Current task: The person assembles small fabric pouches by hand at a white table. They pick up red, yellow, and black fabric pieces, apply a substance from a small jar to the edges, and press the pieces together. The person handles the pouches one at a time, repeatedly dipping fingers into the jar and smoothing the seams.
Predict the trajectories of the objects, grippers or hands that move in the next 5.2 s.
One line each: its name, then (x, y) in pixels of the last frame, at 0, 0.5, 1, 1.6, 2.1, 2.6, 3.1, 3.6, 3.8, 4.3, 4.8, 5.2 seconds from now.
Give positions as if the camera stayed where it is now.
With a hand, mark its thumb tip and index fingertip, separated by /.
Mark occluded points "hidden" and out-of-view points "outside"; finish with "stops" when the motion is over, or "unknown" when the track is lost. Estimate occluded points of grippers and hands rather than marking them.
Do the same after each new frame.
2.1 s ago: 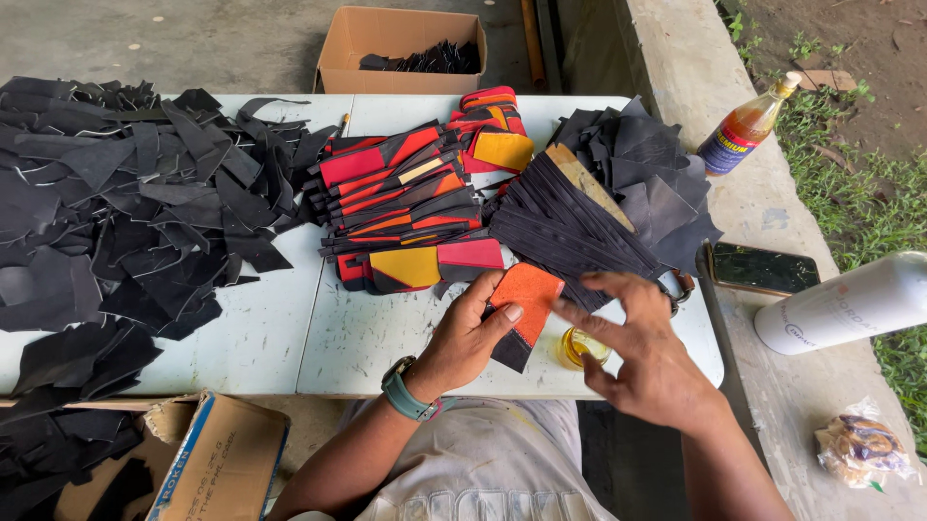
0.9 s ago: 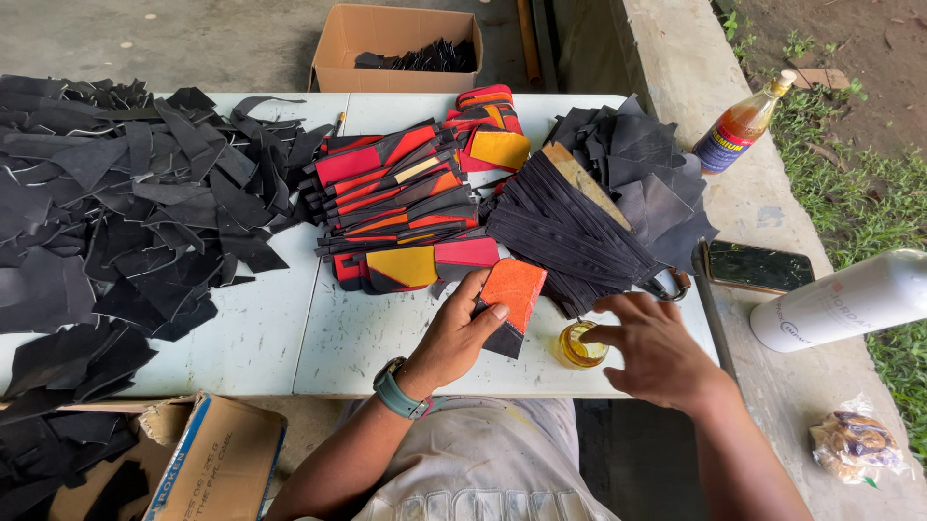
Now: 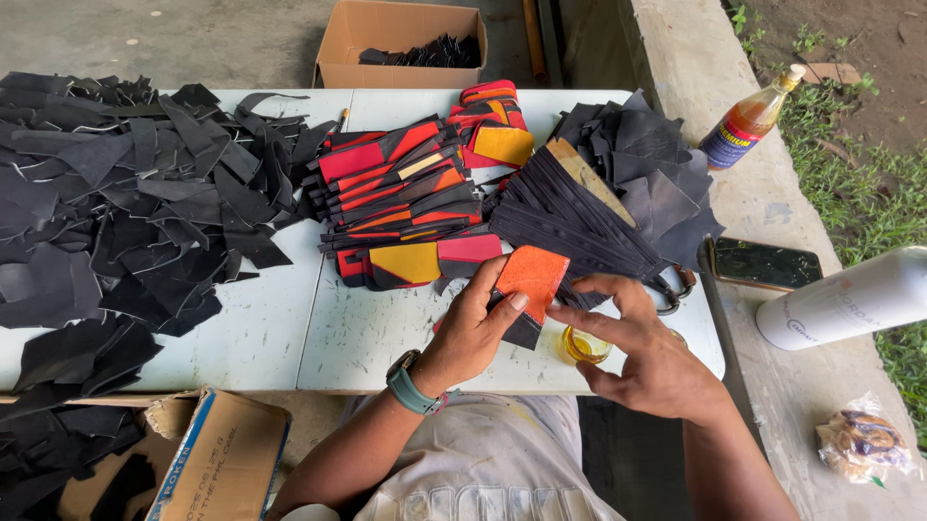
orange and black pouch panel: (527, 292) (521, 287) (513, 302) (507, 285) (512, 303) (480, 305) (467, 307) (478, 303) (473, 307) stops
black zipper strip: hidden hidden hidden hidden hidden (515, 283) (515, 283) (515, 283) (515, 283) (515, 283) (522, 262) (527, 243)
small glass jar of yellow glue: (584, 344) (584, 344) (584, 344) (584, 344) (584, 344) (584, 344) (584, 344) (584, 344) (584, 344) (584, 344) (625, 331) (638, 323)
round gold jar lid: (676, 342) (676, 342) (676, 342) (676, 342) (676, 342) (676, 342) (676, 342) (676, 342) (667, 345) (585, 332) (635, 321) (544, 244)
left hand: (524, 296)/(527, 259) (517, 290)/(514, 250) (511, 300)/(518, 264) (505, 285)/(501, 246) (507, 300)/(516, 268) (476, 310)/(471, 277) (465, 318)/(457, 281) (482, 316)/(472, 288) (464, 318)/(454, 291) (495, 310)/(493, 287) (557, 283)/(552, 283) (471, 245)/(478, 239)
right hand: (588, 373)/(549, 319) (579, 390)/(530, 359) (611, 299)/(570, 255) (569, 384)/(519, 359) (600, 322)/(560, 277) (603, 327)/(589, 283) (596, 317)/(587, 277) (655, 366)/(661, 311) (657, 363)/(660, 327) (574, 364)/(577, 324) (616, 350)/(629, 310) (629, 342)/(653, 283)

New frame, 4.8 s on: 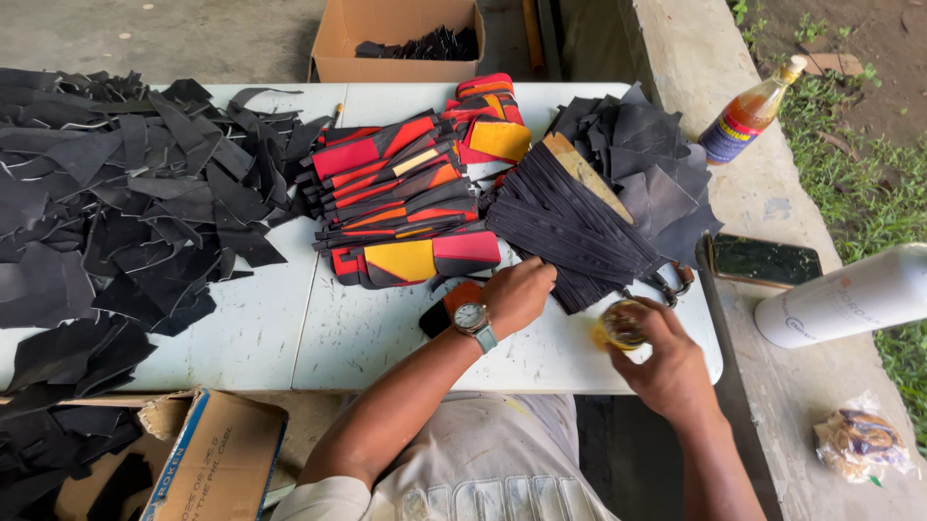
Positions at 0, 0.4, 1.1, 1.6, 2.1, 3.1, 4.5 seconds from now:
red and black pouch panel: (465, 333) (465, 333) (465, 333) (465, 333) (465, 333) (495, 344) (509, 364)
black zipper strip: (512, 262) (517, 243) (426, 289) (430, 300) (443, 315) (429, 396) (480, 359)
small glass jar of yellow glue: (617, 331) (631, 322) stops
round gold jar lid: (627, 321) (533, 245) (510, 249) (614, 281) (649, 311) stops
left hand: (551, 281)/(546, 281) (459, 246)/(467, 239) (421, 292)/(428, 289) (424, 298)/(432, 296) (433, 306)/(440, 304) (436, 323)/(431, 320) (487, 321)/(496, 308)
right hand: (611, 349)/(623, 309) (624, 340)/(648, 281) (505, 275)/(513, 205) (596, 301)/(630, 234) (629, 335)/(671, 272) (529, 327)/(526, 315) (511, 308)/(526, 284)

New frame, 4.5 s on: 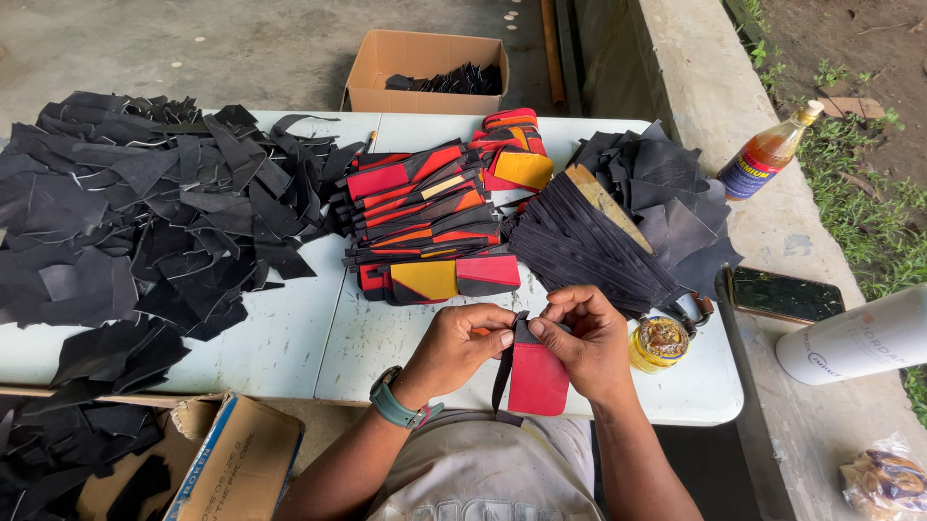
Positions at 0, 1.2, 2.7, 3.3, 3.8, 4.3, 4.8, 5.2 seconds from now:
red and black pouch panel: (539, 369) (532, 360) (544, 336) (540, 339) (545, 331) (543, 331) (541, 335) (531, 349)
black zipper strip: (503, 373) (491, 368) (511, 339) (504, 348) (503, 355) (501, 339) (510, 325) (525, 320)
left hand: (511, 336)/(520, 324) (518, 314)/(522, 316) (499, 366)/(512, 341) (496, 376)/(505, 353) (496, 376)/(508, 338) (504, 354)/(505, 326) (520, 327)/(508, 330) (523, 325)/(518, 324)
right hand: (534, 325)/(550, 303) (526, 358)/(516, 328) (534, 337)/(539, 302) (527, 353)/(534, 308) (531, 338)/(540, 303) (527, 338)/(542, 298) (522, 346)/(541, 294) (538, 342)/(580, 276)

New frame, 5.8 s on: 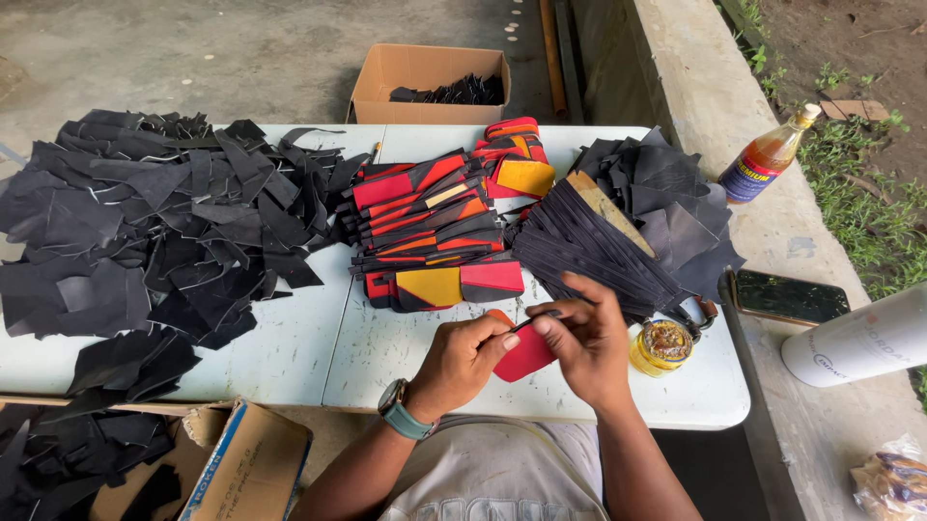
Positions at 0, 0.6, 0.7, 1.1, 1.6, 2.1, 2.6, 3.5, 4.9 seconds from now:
orange and black pouch panel: (497, 318) (497, 318) (497, 318) (497, 318) (497, 318) (497, 318) (523, 320) (516, 356) (517, 375)
red and black pouch panel: (527, 349) (520, 351) (517, 350) (513, 342) (478, 304) (472, 286) (468, 282) (513, 273) (546, 295)
black zipper strip: (519, 326) (498, 337) (493, 337) (479, 341) (449, 353) (452, 334) (453, 341) (490, 288) (512, 318)
left hand: (516, 337)/(510, 337) (494, 352)/(481, 360) (490, 354)/(474, 366) (477, 348)/(477, 339) (446, 329)/(453, 315) (450, 321)/(451, 306) (454, 320)/(454, 305) (489, 327)/(507, 298) (499, 350)/(513, 330)
right hand: (537, 327)/(559, 289) (521, 328)/(539, 296) (518, 326)/(537, 292) (513, 323)/(534, 271) (541, 347)/(506, 325) (543, 345)/(510, 333) (541, 333)/(538, 309) (523, 327)/(549, 318) (525, 342)/(533, 298)

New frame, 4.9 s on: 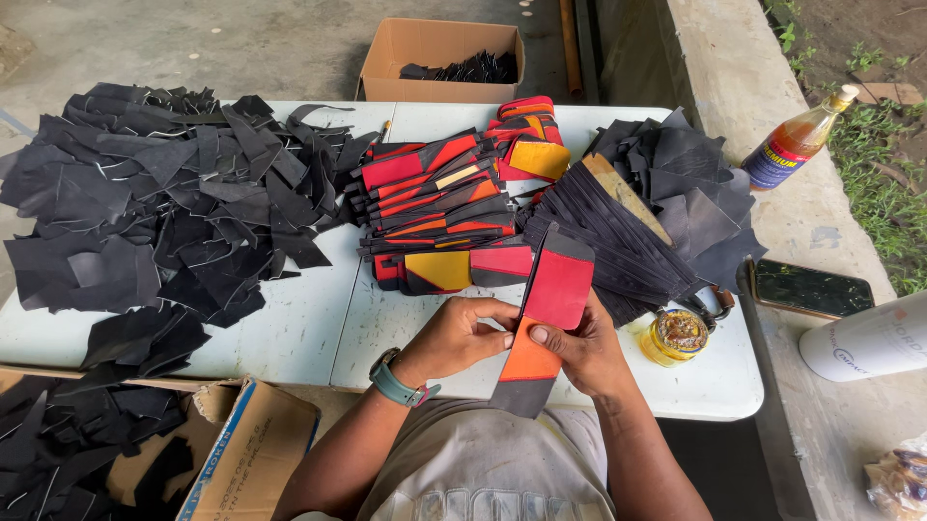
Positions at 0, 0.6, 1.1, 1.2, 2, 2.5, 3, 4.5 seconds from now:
red and black pouch panel: (559, 282) (556, 282) (568, 290) (561, 286) (552, 281) (565, 284) (557, 283) (558, 306)
black zipper strip: (523, 305) (520, 305) (523, 300) (524, 293) (517, 290) (514, 325) (513, 328) (507, 331)
left hand: (509, 337)/(524, 317) (514, 333)/(516, 327) (523, 318)/(516, 319) (525, 311)/(518, 315) (523, 301)/(513, 318) (528, 302)/(526, 305) (527, 299)/(526, 286) (507, 316)/(506, 325)
right hand: (537, 330)/(546, 285) (529, 329)/(545, 284) (530, 341)/(541, 301) (535, 351)/(533, 309) (521, 363)/(518, 315) (527, 351)/(522, 310) (533, 354)/(528, 307) (530, 344)/(525, 316)

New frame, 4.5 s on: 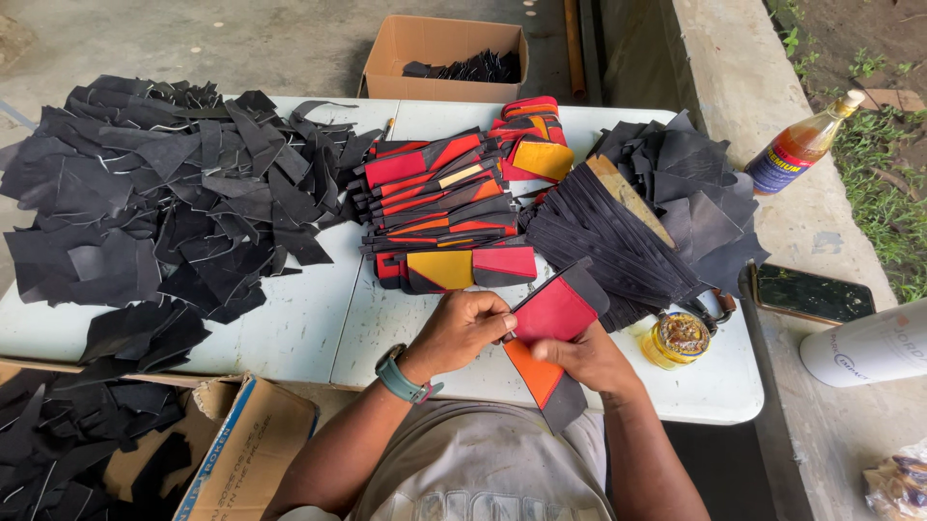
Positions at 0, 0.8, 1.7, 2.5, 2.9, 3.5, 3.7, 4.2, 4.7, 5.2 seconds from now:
orange and black pouch panel: (546, 379) (550, 336) (547, 342) (530, 348) (535, 354) (538, 354) (535, 348) (564, 328) (560, 323) (562, 320)
red and black pouch panel: (561, 307) (552, 266) (536, 295) (574, 287) (580, 278) (580, 275) (577, 274) (592, 257) (592, 257) (600, 256)
black zipper strip: (510, 331) (521, 307) (517, 289) (530, 301) (530, 306) (530, 308) (528, 303) (547, 290) (545, 290) (551, 283)
left hand: (510, 316)/(508, 325) (516, 287)/(523, 291) (506, 291)/(524, 300) (532, 316)/(519, 321) (521, 299)/(533, 309) (519, 324)/(521, 328) (528, 317)/(522, 323) (521, 345)/(537, 327) (518, 356)/(528, 334) (516, 366)/(530, 321)
right hand: (533, 344)/(528, 316) (553, 309)/(557, 301) (544, 313)/(560, 307) (549, 352)/(559, 290) (535, 338)/(537, 303) (538, 331)/(543, 301) (538, 343)/(549, 295) (552, 338)/(564, 298) (548, 334)/(563, 291) (547, 330)/(567, 289)

